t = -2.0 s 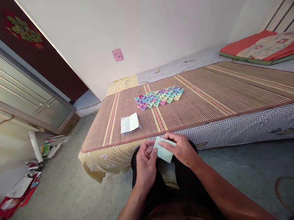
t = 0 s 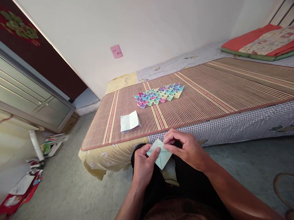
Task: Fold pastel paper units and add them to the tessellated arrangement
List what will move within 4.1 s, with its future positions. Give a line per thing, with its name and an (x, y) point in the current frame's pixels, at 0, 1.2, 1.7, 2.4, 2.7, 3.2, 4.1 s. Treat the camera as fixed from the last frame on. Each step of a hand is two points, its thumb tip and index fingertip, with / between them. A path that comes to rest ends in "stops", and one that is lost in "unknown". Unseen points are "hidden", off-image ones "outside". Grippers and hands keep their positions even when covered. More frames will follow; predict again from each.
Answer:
left hand: (160, 148)/(160, 151) (164, 151)/(162, 157) (161, 149)/(159, 155) (159, 149)/(153, 156) (159, 149)/(154, 155) (161, 149)/(153, 154) (168, 153)/(164, 156)
right hand: (165, 144)/(166, 146) (164, 146)/(166, 148) (163, 148)/(167, 150) (163, 146)/(168, 152) (164, 147)/(170, 153) (163, 147)/(168, 149) (162, 146)/(166, 151)

